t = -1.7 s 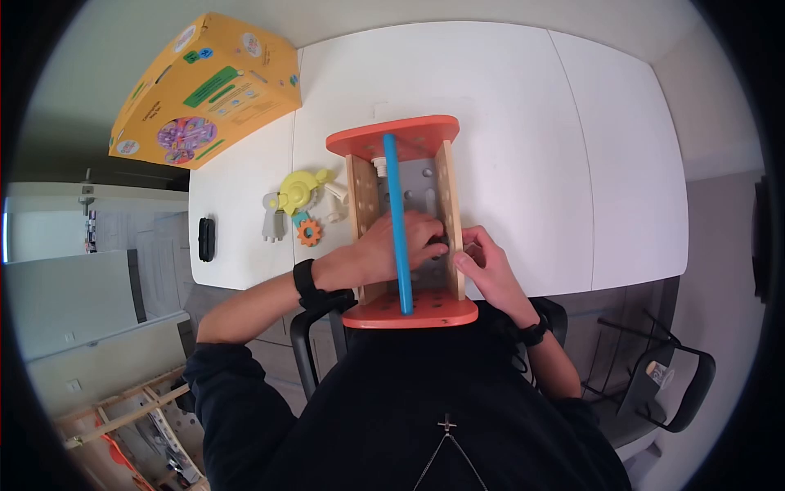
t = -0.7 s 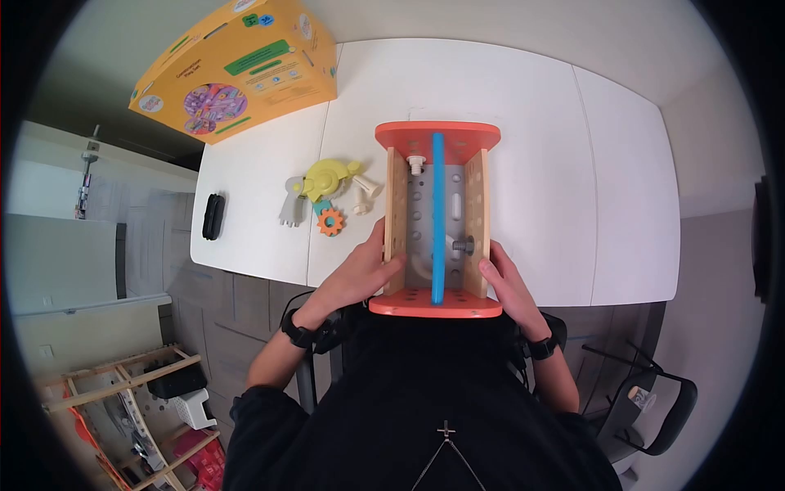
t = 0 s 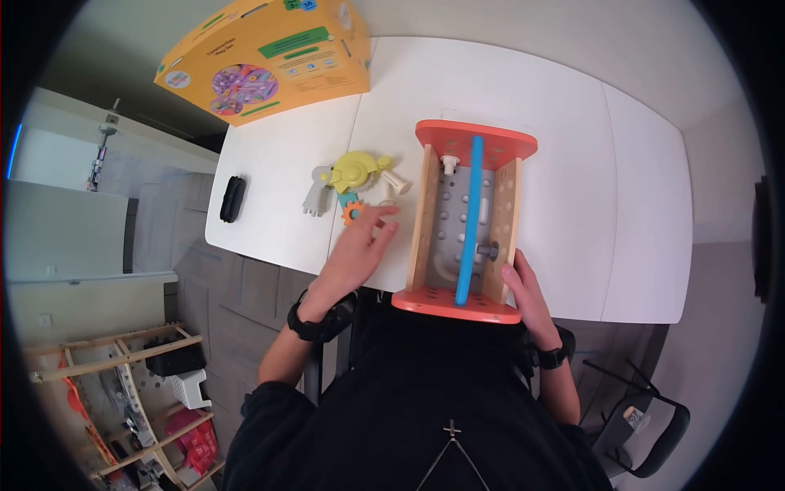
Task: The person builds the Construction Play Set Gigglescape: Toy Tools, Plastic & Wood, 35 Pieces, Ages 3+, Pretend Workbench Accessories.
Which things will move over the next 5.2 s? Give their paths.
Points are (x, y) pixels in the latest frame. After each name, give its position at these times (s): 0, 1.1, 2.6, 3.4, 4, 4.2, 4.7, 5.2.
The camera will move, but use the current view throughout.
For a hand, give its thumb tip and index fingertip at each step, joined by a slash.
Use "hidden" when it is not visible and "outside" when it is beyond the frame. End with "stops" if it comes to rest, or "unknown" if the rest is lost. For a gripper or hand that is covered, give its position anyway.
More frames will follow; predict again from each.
orange toy gear: (353, 212) (393, 171) (412, 209) (439, 208) (480, 214) (490, 234) (494, 261) (560, 235)
white toy bolt: (396, 182) hidden (442, 209) (548, 243) (523, 238) (519, 256) (512, 263) (543, 225)
left hand: (397, 230)/(395, 209) (398, 195)/(408, 178) (440, 219)/(436, 186) (461, 228)/(463, 201) (493, 233)/(496, 213) (501, 254)/(508, 229) (507, 281)/(511, 251) (491, 256)/(504, 199)
right hand: (502, 265)/(498, 245) (500, 267)/(497, 246) (532, 259)/(533, 223) (551, 250)/(538, 228) (536, 251)/(513, 230) (537, 261)/(517, 245) (518, 260)/(497, 227) (573, 228)/(551, 222)

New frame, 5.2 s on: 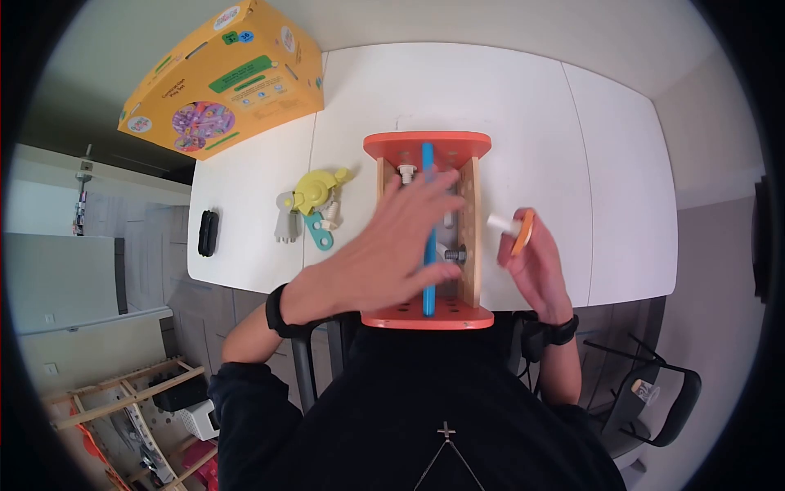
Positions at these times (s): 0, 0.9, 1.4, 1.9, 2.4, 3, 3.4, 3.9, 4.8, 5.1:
wooden toy toolbox with orange ends: (428, 231) (429, 229) (428, 231) (426, 230) (426, 230) (424, 229) (424, 230) (426, 229) (442, 210) (440, 168)
orange toy gear: (524, 232) (482, 209) (489, 205) (495, 202) (499, 203) (518, 204) (516, 195) stops
white toy bolt: (504, 225) (460, 206) (472, 205) (479, 203) (482, 200) (504, 203) (503, 195) stops
left hand: (450, 266)/(456, 206) (413, 239)/(415, 203) (397, 228)/(374, 182) (388, 228)/(373, 179) (390, 224)/(376, 175) (392, 227)/(376, 178) (391, 247)/(382, 184) (388, 247)/(378, 174) (382, 212)/(364, 153) (313, 211)/(343, 185)
right hand: (537, 223)/(514, 219) (488, 203)/(471, 210) (491, 210)/(483, 222) (485, 212)/(479, 229) (488, 211)/(483, 228) (488, 216)/(478, 217) (501, 182)/(469, 177) (500, 177)/(471, 166) (493, 251)/(509, 179) (499, 252)/(542, 172)

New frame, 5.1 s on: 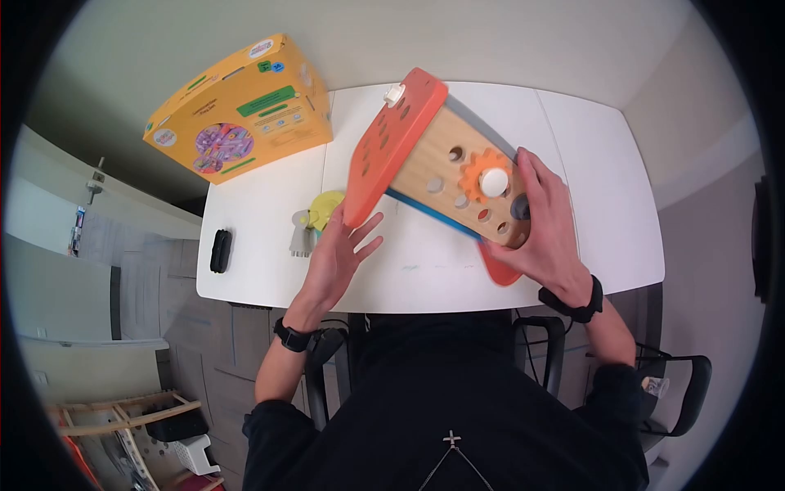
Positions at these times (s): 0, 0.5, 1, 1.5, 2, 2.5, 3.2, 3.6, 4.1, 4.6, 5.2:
wooden toy toolbox with orange ends: (442, 169) (463, 192) (433, 205) stops
white toy bolt: (342, 232) (342, 232) (339, 234) (338, 224) (470, 198) (495, 201) (495, 205) stops
left hand: (338, 209)/(359, 194) (371, 267)/(374, 240) (339, 251)/(330, 231) (337, 231)/(330, 220) (488, 204)/(459, 204) (518, 211)/(480, 203) (499, 223)/(493, 187) (501, 224)/(498, 160) (487, 227)/(489, 161) (486, 220)/(485, 151) (502, 224)/(481, 151)
right hand: (494, 234)/(516, 154) (492, 232)/(461, 218) (464, 249)/(427, 240) (461, 256)/(431, 239) (520, 201)/(498, 194) (526, 204)/(502, 203) (496, 212)/(504, 194) (498, 213)/(499, 201) (494, 221)/(501, 208) (503, 220)/(499, 211) (496, 210)/(497, 198)

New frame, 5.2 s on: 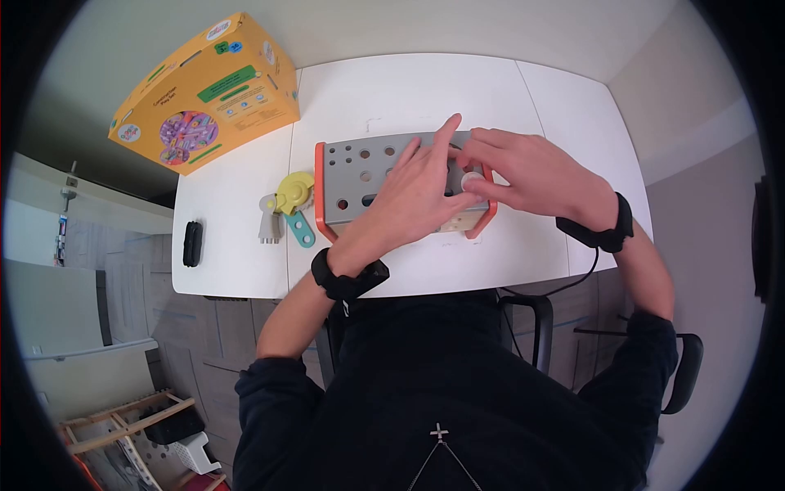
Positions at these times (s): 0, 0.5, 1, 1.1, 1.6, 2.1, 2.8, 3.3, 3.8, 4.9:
left hand: (480, 198)/(454, 119) (480, 209)/(457, 123) (467, 205)/(455, 124) (476, 206)/(456, 119) (461, 200)/(453, 119) (463, 194)/(444, 119) (465, 206)/(457, 121) (462, 203)/(463, 130) (458, 203)/(463, 128) (460, 217)/(476, 136)
right hand: (472, 183)/(473, 170) (465, 186)/(464, 165) (472, 195)/(478, 184) (470, 187)/(474, 174) (472, 186)/(477, 184) (472, 191)/(472, 174) (477, 198)/(482, 186) (468, 191)/(476, 180) (471, 195)/(479, 184) (465, 200)/(479, 181)

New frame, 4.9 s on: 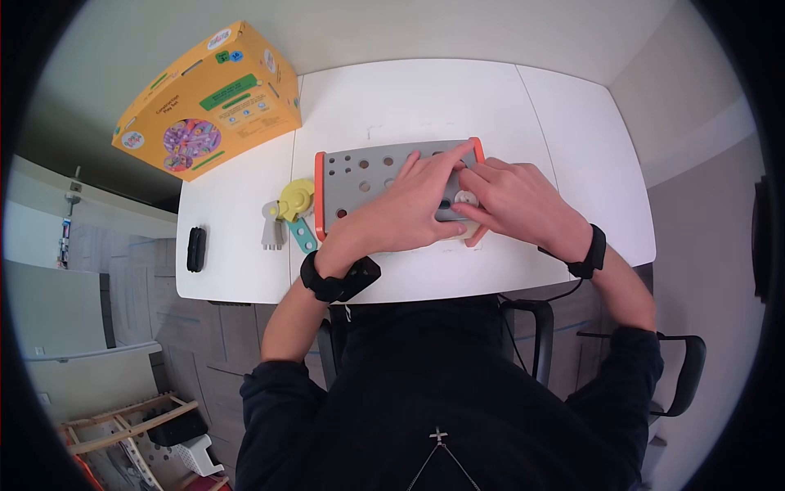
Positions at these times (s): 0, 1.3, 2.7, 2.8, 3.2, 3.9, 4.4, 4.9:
teal three-hole strip: (303, 234) (303, 234) (303, 234) (303, 234) (303, 234) (288, 200) (349, 219) (349, 215)
yellow-green toy saw with gray mount: (294, 200) (294, 200) (293, 197) (289, 193) (275, 184) (259, 185) (259, 185) (268, 184)
left hand: (458, 224)/(472, 144) (476, 228)/(480, 158) (280, 223)/(264, 202) (278, 220)/(264, 203) (273, 216)/(261, 193) (285, 225)/(274, 205) (326, 238)/(324, 206) (269, 209)/(252, 181)
right hand: (462, 207)/(476, 188) (450, 207)/(467, 210) (413, 182)/(443, 202) (414, 175)/(441, 198) (409, 206)/(436, 217) (395, 212)/(411, 209) (376, 237)/(375, 206) (375, 237)/(375, 206)

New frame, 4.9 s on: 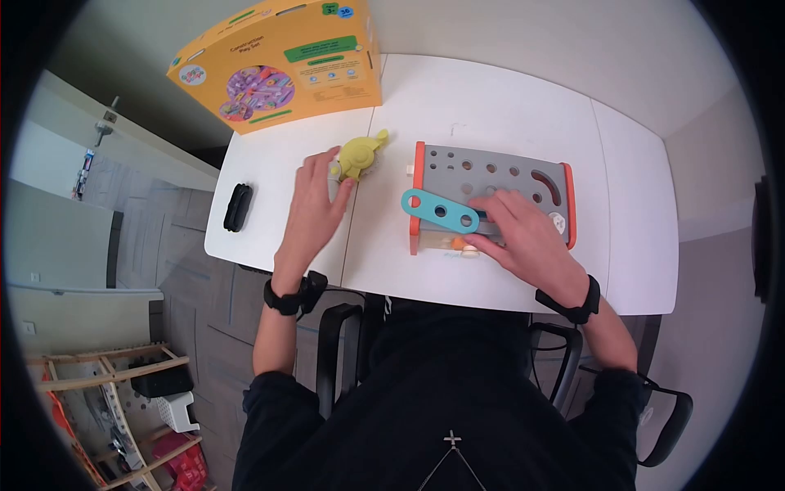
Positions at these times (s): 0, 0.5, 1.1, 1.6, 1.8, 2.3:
yellow-green toy saw with gray mount: (357, 157) (359, 131) (437, 140) (443, 171) (442, 179) (434, 170)
left hand: (351, 184)/(337, 149) (353, 165)/(342, 152) (443, 157)/(434, 101) (445, 158)/(438, 118) (441, 157)/(436, 119) (416, 136)/(419, 98)
right hand: (470, 240)/(476, 210) (520, 201)/(521, 176) (436, 66)/(444, 99) (395, 82)/(408, 139) (393, 85)/(407, 143) (400, 82)/(417, 122)

